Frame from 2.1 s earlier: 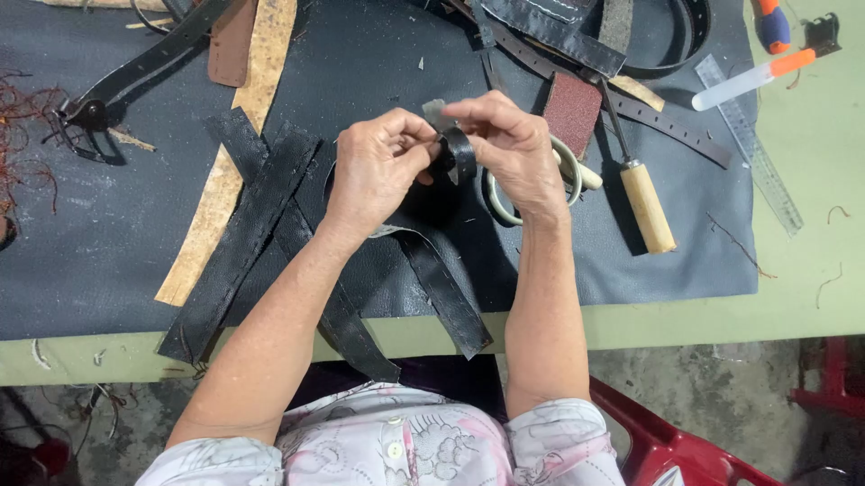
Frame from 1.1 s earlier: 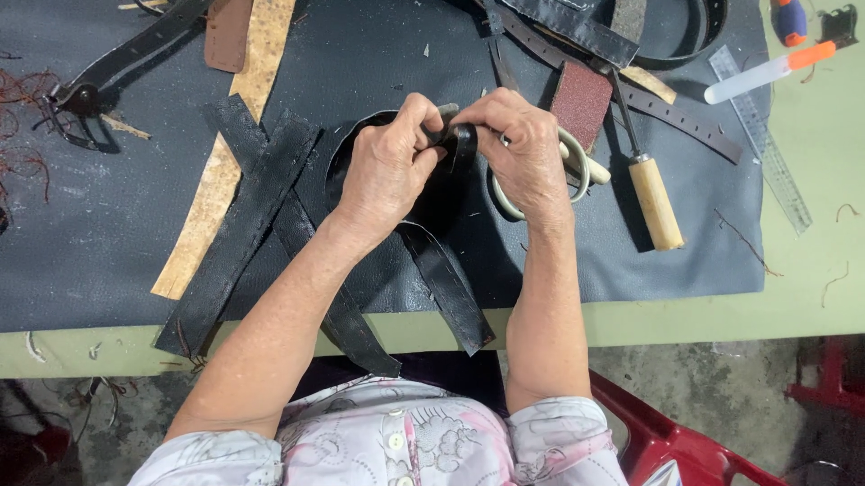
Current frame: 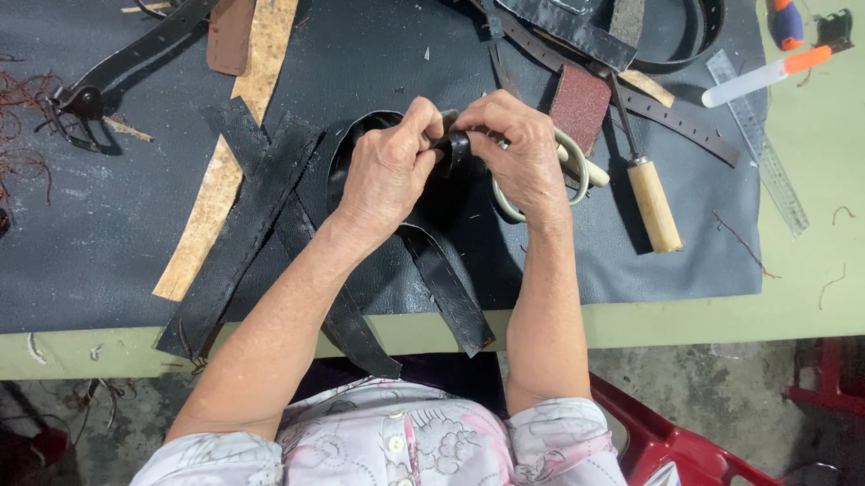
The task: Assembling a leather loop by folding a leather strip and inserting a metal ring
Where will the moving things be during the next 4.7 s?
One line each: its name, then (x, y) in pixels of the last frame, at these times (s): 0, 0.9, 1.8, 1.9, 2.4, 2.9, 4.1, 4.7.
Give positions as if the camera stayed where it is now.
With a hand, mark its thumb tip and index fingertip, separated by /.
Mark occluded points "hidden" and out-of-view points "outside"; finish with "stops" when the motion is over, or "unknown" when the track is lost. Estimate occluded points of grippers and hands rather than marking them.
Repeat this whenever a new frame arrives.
short black leather loop strip: (456, 143) (465, 142) (465, 147) (464, 147) (464, 148) (459, 147) (433, 106) (441, 115)
left hand: (433, 154)/(436, 134) (447, 147)/(453, 142) (452, 155)/(453, 151) (452, 156)/(454, 153) (449, 158)/(453, 157) (450, 157)/(446, 159) (412, 96)/(407, 85) (430, 107)/(426, 92)
right hand: (454, 135)/(452, 124) (468, 125)/(466, 123) (467, 110)/(464, 113) (468, 109)/(463, 112) (465, 109)/(462, 110) (457, 115)/(449, 117) (455, 121)/(472, 97) (476, 100)/(493, 92)

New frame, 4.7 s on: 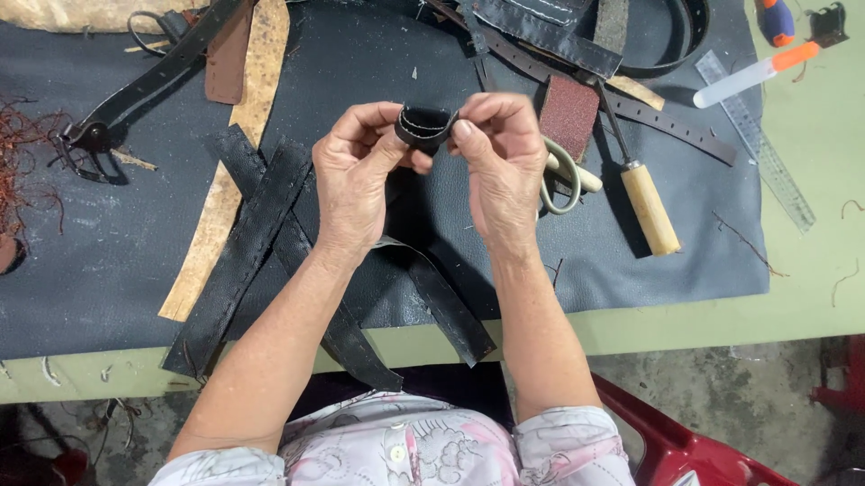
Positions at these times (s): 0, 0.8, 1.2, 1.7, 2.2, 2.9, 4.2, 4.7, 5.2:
short black leather loop strip: (424, 132) (413, 120) (443, 139) (447, 128) (441, 130) (430, 144) (424, 133) (422, 129) (414, 140)
left hand: (414, 126)/(409, 111) (389, 118)/(395, 111) (422, 142)/(425, 133) (442, 162)/(448, 157) (441, 168)/(443, 162) (427, 145)/(429, 118) (404, 130)/(397, 121) (400, 126)/(393, 118) (419, 131)/(405, 124)
right hand: (456, 117)/(473, 108) (422, 137)/(427, 140) (463, 129)/(445, 131) (450, 134)/(454, 135) (444, 132)/(446, 141) (433, 137)/(424, 132) (453, 126)/(472, 110) (424, 146)/(469, 108) (407, 154)/(452, 120)

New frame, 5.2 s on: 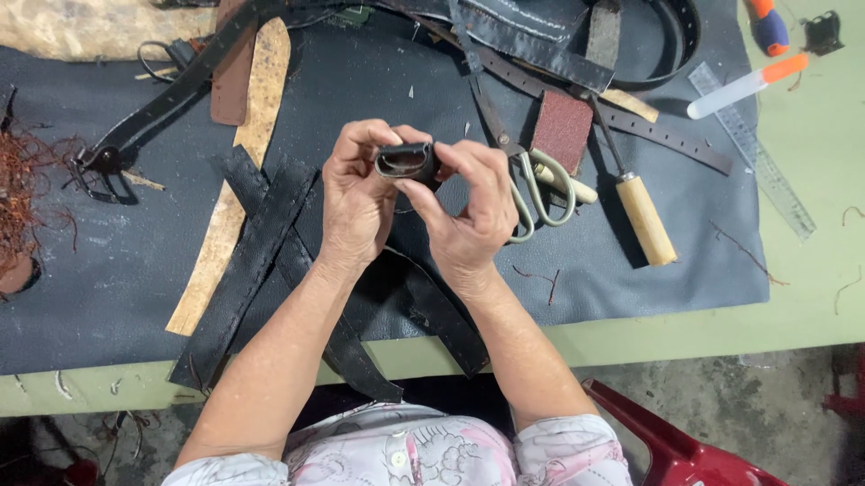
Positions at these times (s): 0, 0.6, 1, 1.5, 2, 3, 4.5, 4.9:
short black leather loop strip: (407, 161) (405, 162) (409, 160) (406, 151) (416, 154) (418, 141) (419, 145) (405, 133)
left hand: (411, 152)/(398, 146) (403, 152)/(390, 149) (405, 150)/(396, 147) (404, 144)/(395, 141) (418, 150)/(408, 146) (409, 147)/(408, 135) (418, 166)/(418, 139) (400, 150)/(397, 137)
right hand: (400, 174)/(442, 142) (431, 166)/(435, 149) (439, 158)/(442, 149) (432, 150)/(436, 138) (440, 151)/(440, 145) (438, 141)/(429, 140) (434, 137)/(431, 132) (455, 123)/(443, 116)

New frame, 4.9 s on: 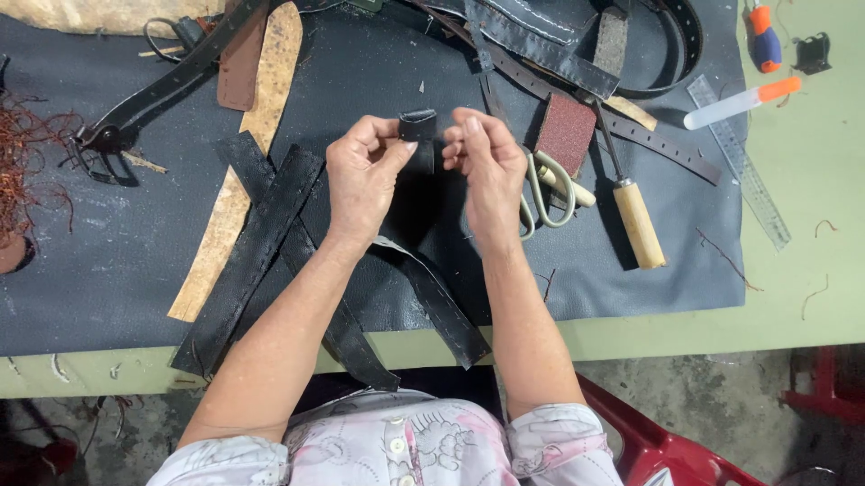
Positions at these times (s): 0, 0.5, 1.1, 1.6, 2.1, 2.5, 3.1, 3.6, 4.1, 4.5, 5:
long black leather strap: (400, 255) (408, 258) (404, 258) (391, 250) (394, 248) (395, 248) (339, 162) (317, 137) (298, 157) (291, 151) (343, 147)
short black leather loop strip: (418, 126) (427, 128) (452, 126) (448, 124) (453, 127) (436, 113) hidden hidden (380, 93) (377, 89) (436, 90)
bent piece of copper wire: (727, 261) (727, 261) (727, 261) (727, 261) (727, 261) (727, 261) (727, 261) (727, 261) (727, 261) (708, 247) hidden
left hand: (411, 142)/(409, 128) (411, 142)/(418, 132) (442, 137)/(448, 130) (443, 135)/(450, 129) (447, 145)/(449, 138) (436, 129)/(434, 127) outside (419, 32)/(420, 19) (370, 105)/(369, 99) (371, 106)/(368, 95) (423, 103)/(423, 96)
right hand: (469, 119)/(457, 111) (423, 138)/(439, 123) (465, 124)/(469, 124) (460, 121)/(460, 106) (465, 118)/(462, 113) (475, 106)/(449, 97) (605, 115)/(589, 103) (703, 190)/(694, 189) (666, 203)/(667, 194) (712, 251)/(721, 260) (746, 235)/(741, 234)

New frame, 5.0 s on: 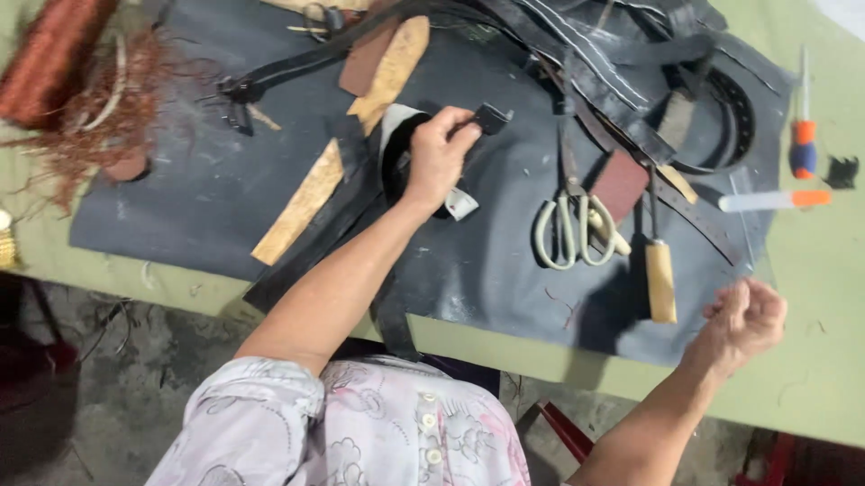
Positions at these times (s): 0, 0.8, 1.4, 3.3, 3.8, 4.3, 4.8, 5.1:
long black leather strap: (399, 155) (376, 161) (377, 164) (382, 160) (374, 159) (365, 157) (381, 179) (382, 181)
short black leather loop strip: (491, 119) (476, 119) (465, 119) (469, 121) (462, 119) (449, 110) (526, 155) (530, 158)
left hand: (477, 128)/(478, 121) (456, 124)/(455, 115) (450, 129)/(452, 122) (455, 128)/(455, 120) (450, 131)/(451, 124) (444, 124)/(440, 122) (510, 163)/(499, 159) (517, 166)/(507, 156)
right hand: (743, 286)/(739, 285) (407, 131)/(406, 116) (170, 184)/(169, 179) unknown

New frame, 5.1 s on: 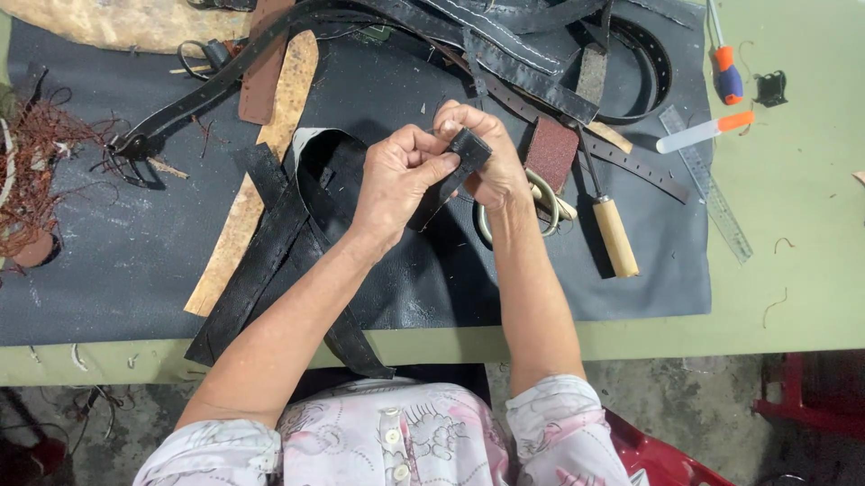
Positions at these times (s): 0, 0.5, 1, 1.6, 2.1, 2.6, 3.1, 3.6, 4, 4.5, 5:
long black leather strap: (322, 189) (319, 186) (311, 187) (317, 190) (313, 193) (316, 191) (316, 191) (308, 187) (305, 182) (313, 188) (316, 189)
short black leather loop strip: (469, 149) (444, 150) (411, 128) (437, 147) (423, 140) (437, 150) (439, 155) (413, 133) (399, 129) (435, 160) (453, 177)
short thin copper wire: hidden hidden (417, 149) hidden hidden hidden hidden (424, 154) (411, 162) (440, 175) (429, 159)
left hand: (458, 158)/(448, 149) (436, 158)/(429, 132) (402, 137)/(394, 115) (427, 157)/(417, 133) (414, 146)/(405, 131) (426, 159)/(410, 132) (430, 162)/(423, 146) (402, 143)/(397, 134) (390, 137)/(384, 128) (423, 169)/(426, 151) (439, 183)/(436, 178)
right hand: (437, 125)/(434, 130) (425, 146)/(423, 143) (431, 152)/(426, 148) (420, 150)/(420, 145) (423, 153)/(424, 154) (416, 154)/(424, 156) (419, 163)/(417, 135) (425, 159)/(423, 144) (422, 171)/(421, 167) (438, 150)/(436, 150) (425, 138)/(430, 143)

